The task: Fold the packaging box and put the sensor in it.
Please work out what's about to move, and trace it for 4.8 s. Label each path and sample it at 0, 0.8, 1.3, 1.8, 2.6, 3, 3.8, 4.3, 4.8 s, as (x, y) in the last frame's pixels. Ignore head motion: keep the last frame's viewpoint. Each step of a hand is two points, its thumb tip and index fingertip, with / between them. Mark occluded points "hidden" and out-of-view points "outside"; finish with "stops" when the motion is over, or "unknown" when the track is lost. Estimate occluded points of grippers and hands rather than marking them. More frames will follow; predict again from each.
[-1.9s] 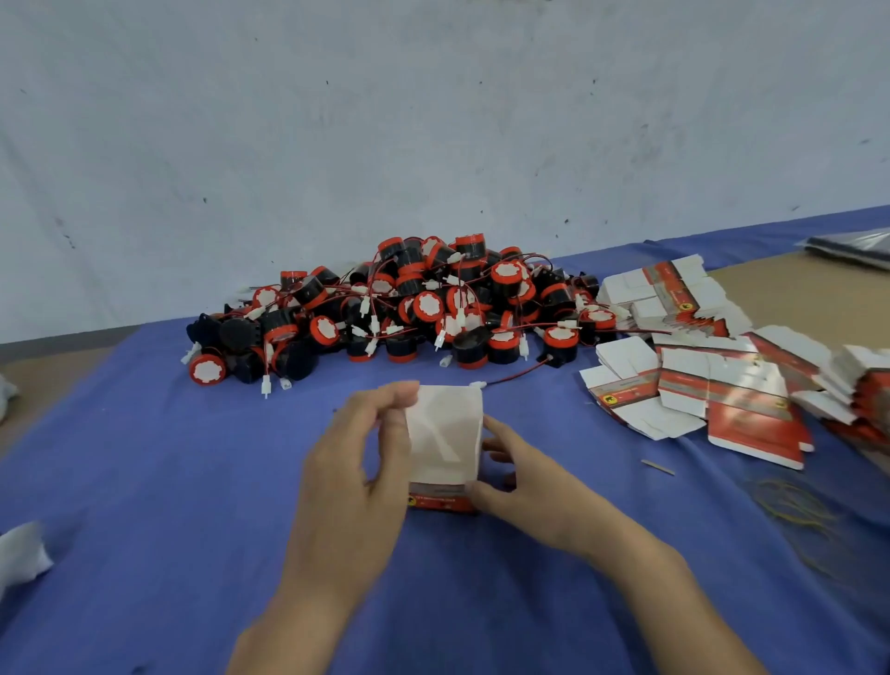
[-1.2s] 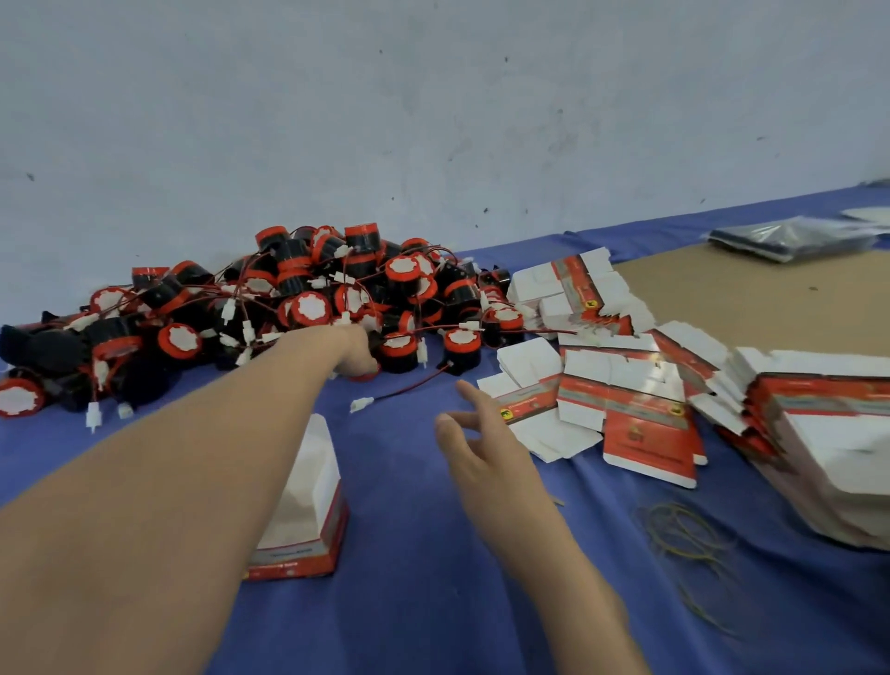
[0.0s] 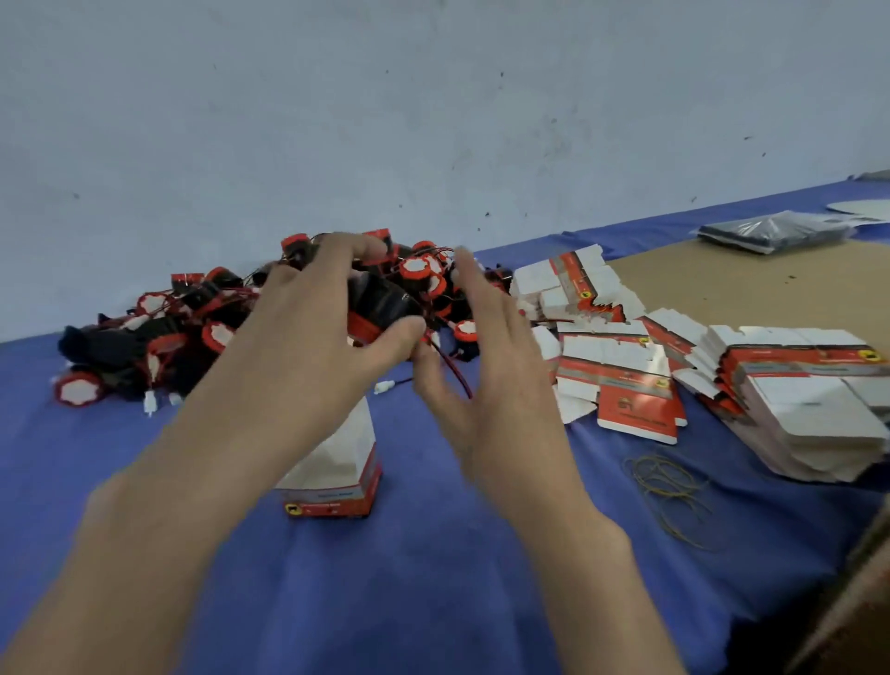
red and white packaging box: (335, 473) (335, 473) (335, 473) (335, 473) (335, 473) (329, 487) (348, 478) (297, 517) (297, 517)
red and black wired sensor: (381, 310) (432, 318) (425, 357) (356, 433) (312, 411) (300, 456) (317, 436) (297, 414) (325, 448)
left hand: (429, 320)/(395, 244) (347, 393)/(351, 385) (334, 425)/(347, 433) (285, 411)/(293, 374) (257, 403)/(289, 396) (235, 416)/(255, 412) (300, 414)/(304, 392) (234, 369)/(285, 425) (284, 395)/(296, 460)
right hand: (424, 342)/(459, 252) (431, 319)/(425, 299) (464, 338)/(448, 298) (365, 369)/(327, 396) (366, 368)/(333, 350) (305, 494)/(362, 399) (318, 478)/(338, 402) (307, 408)/(297, 380) (319, 429)/(293, 395)

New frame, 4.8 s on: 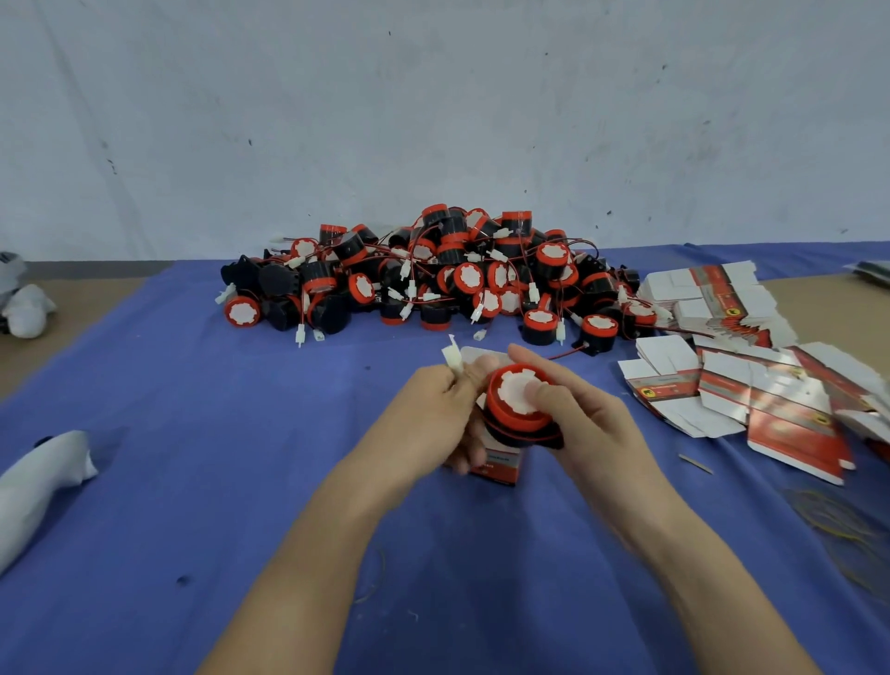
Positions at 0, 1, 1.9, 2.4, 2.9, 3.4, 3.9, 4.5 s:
red and white packaging box: (499, 461) (497, 443) (480, 437) (482, 419) (479, 426) (474, 428) (473, 439) (473, 461)
red and black wired sensor: (520, 404) (490, 405) (473, 420) (481, 428) (475, 431) (473, 430) hidden hidden
left hand: (492, 348)/(490, 408) (470, 342)/(455, 388) (449, 381)/(443, 366) (458, 389)/(458, 407) (451, 396)/(447, 396) (448, 375)/(467, 380) (460, 407)/(465, 396) (460, 451)/(472, 437)
right hand: (527, 384)/(503, 349) (523, 399)/(514, 380) (515, 406)/(489, 414) (479, 415)/(486, 398) (479, 416)/(487, 395) (476, 410)/(484, 379) (496, 423)/(489, 390) (495, 465)/(479, 428)

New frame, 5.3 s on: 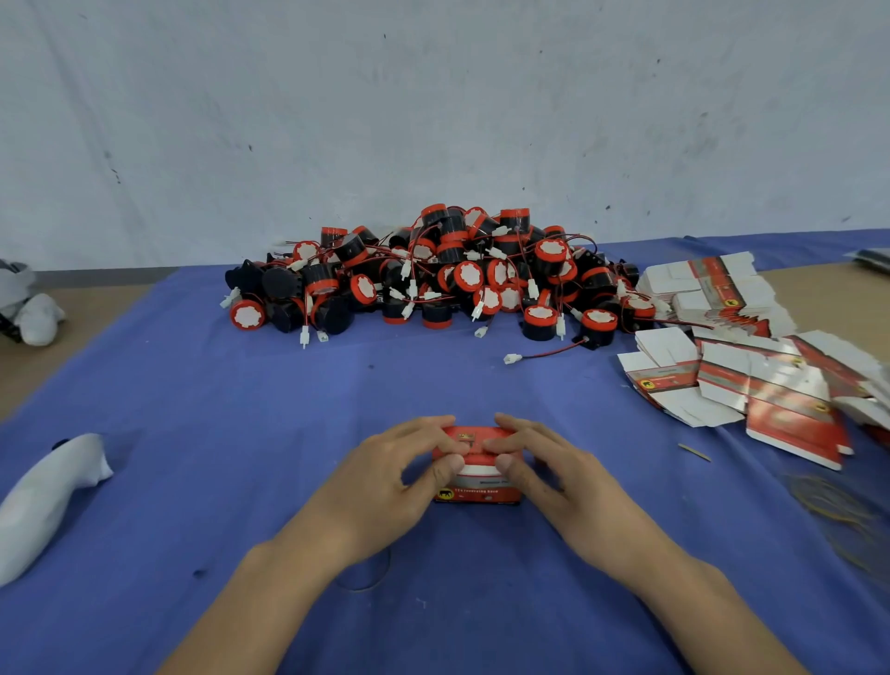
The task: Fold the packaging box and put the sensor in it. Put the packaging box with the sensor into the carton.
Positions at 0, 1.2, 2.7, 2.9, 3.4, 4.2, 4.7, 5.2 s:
red and white packaging box: (773, 399) (773, 399) (773, 399) (773, 399) (773, 399) (773, 389) (715, 349) (579, 364)
right hand: (505, 459)/(480, 448) (496, 468)/(476, 456) outside (807, 472)/(785, 446) (656, 387)/(658, 358) (742, 414)/(817, 412) (718, 399)/(770, 339) (591, 359)/(614, 308)

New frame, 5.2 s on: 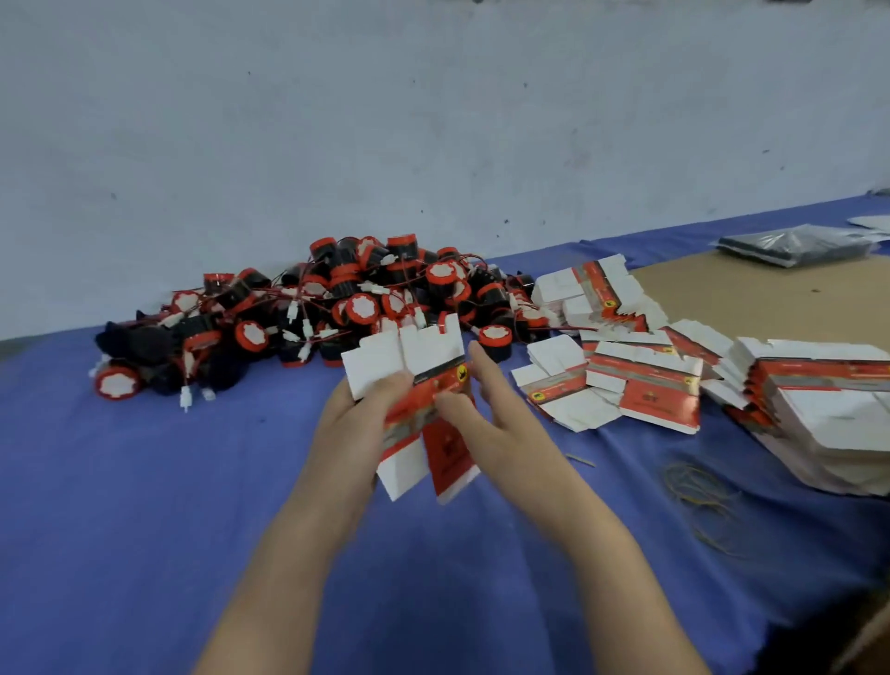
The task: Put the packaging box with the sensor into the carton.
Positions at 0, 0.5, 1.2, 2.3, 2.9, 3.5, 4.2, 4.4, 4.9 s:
red and white packaging box: (414, 404) (300, 455) (267, 475) (300, 479) (308, 477) (343, 471) (350, 475) (348, 473) (344, 470)
left hand: (405, 365)/(416, 345) (325, 422)/(328, 395) (195, 410)/(305, 386) (286, 419)/(296, 405) (286, 419)/(291, 379) (324, 432)/(344, 389) (327, 420)/(359, 414) (350, 437)/(351, 416) (356, 441)/(356, 415)
right hand: (433, 394)/(435, 343) (306, 404)/(336, 343) (292, 429)/(283, 397) (289, 453)/(302, 385) (301, 450)/(305, 393) (338, 448)/(336, 420) (352, 433)/(341, 421) (326, 444)/(336, 394) (311, 459)/(317, 412)

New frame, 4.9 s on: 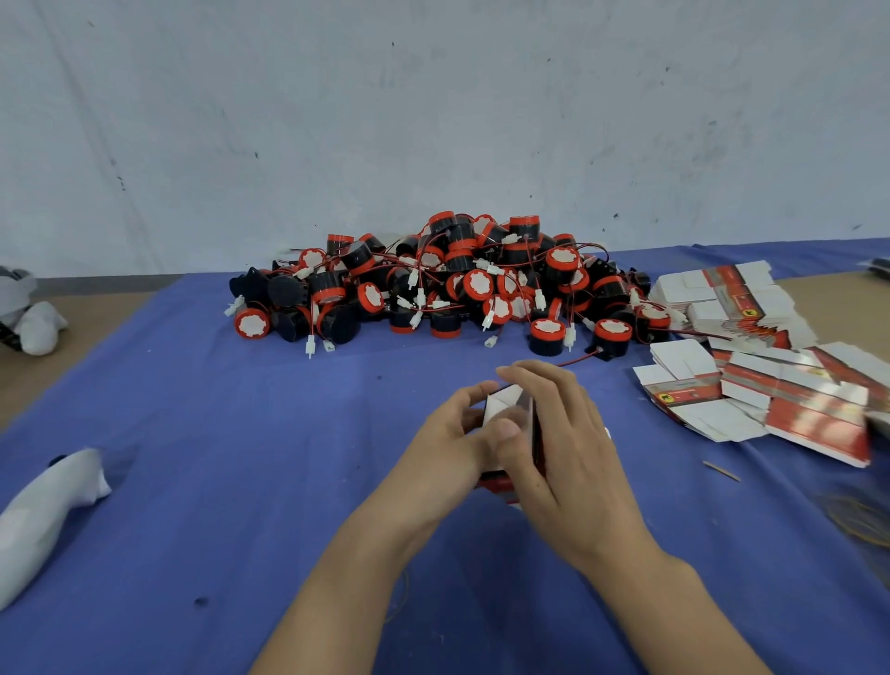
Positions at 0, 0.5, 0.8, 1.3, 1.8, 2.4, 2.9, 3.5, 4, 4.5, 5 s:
red and white packaging box: (508, 434) (519, 425) (516, 416) (499, 406) (496, 405) (483, 406) (492, 379) stops
red and black wired sensor: (547, 337) (547, 337) (547, 337) (547, 337) (547, 337) (547, 337) (547, 337) (558, 332) (588, 297) (699, 337) (597, 369)
left hand: (522, 408)/(514, 383) (515, 398)/(535, 381) (489, 371)/(532, 390) (487, 373)/(511, 373) (487, 375)/(517, 370) (477, 463)/(521, 437) (543, 389)/(553, 367) (555, 336)/(536, 316) (607, 294)/(555, 274) (702, 374)/(697, 279) (562, 342)/(562, 319)
right hand: (511, 414)/(494, 373) (527, 404)/(512, 362) (543, 399)/(520, 342) (535, 379)/(522, 342) (533, 390)/(521, 335) (560, 373)/(561, 335) (615, 339)/(593, 339) (729, 373)/(700, 369) (730, 373)/(719, 364) (689, 320)/(679, 309) (567, 405)/(568, 331)

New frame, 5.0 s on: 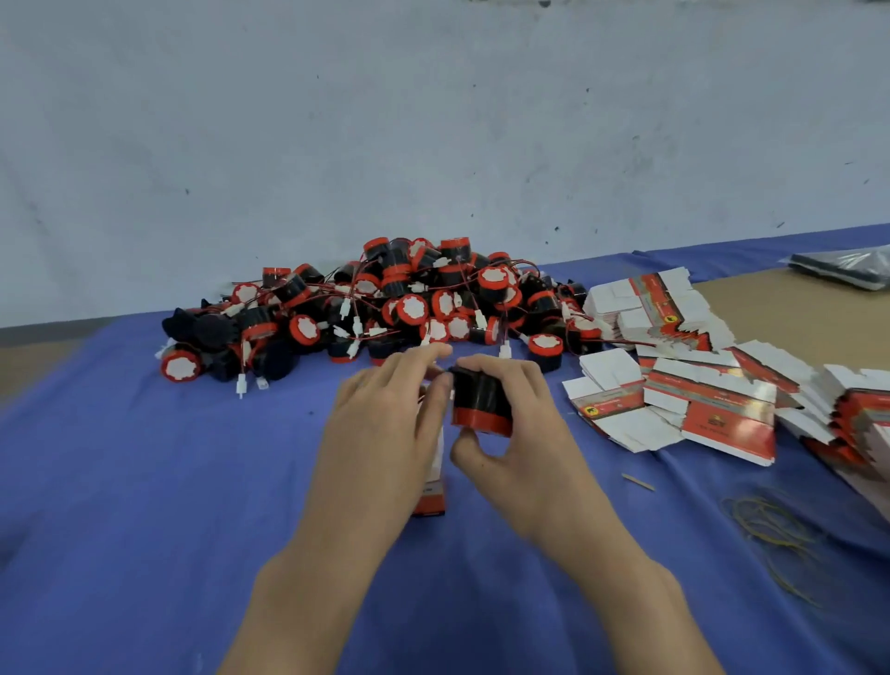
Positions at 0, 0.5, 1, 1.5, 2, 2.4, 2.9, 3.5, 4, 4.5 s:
red and black wired sensor: (483, 399) (418, 418) (414, 397) (394, 385) (434, 366) (419, 361) (410, 362) (423, 376) stops
left hand: (446, 376)/(451, 350) (384, 392)/(381, 407) (391, 369)/(392, 379) (358, 344)/(364, 363) (383, 381)/(405, 335) (391, 369)/(392, 339) (373, 375)/(379, 334) (399, 384)/(386, 336) (395, 382)/(383, 336) (391, 381)/(383, 338)
right hand: (457, 438)/(450, 364) (400, 454)/(399, 381) (396, 429)/(405, 357) (379, 412)/(420, 324) (449, 377)/(457, 329) (469, 355)/(433, 340) (457, 369)/(443, 364) (450, 381)/(437, 369) (452, 381)/(448, 374) (455, 380)/(448, 379)

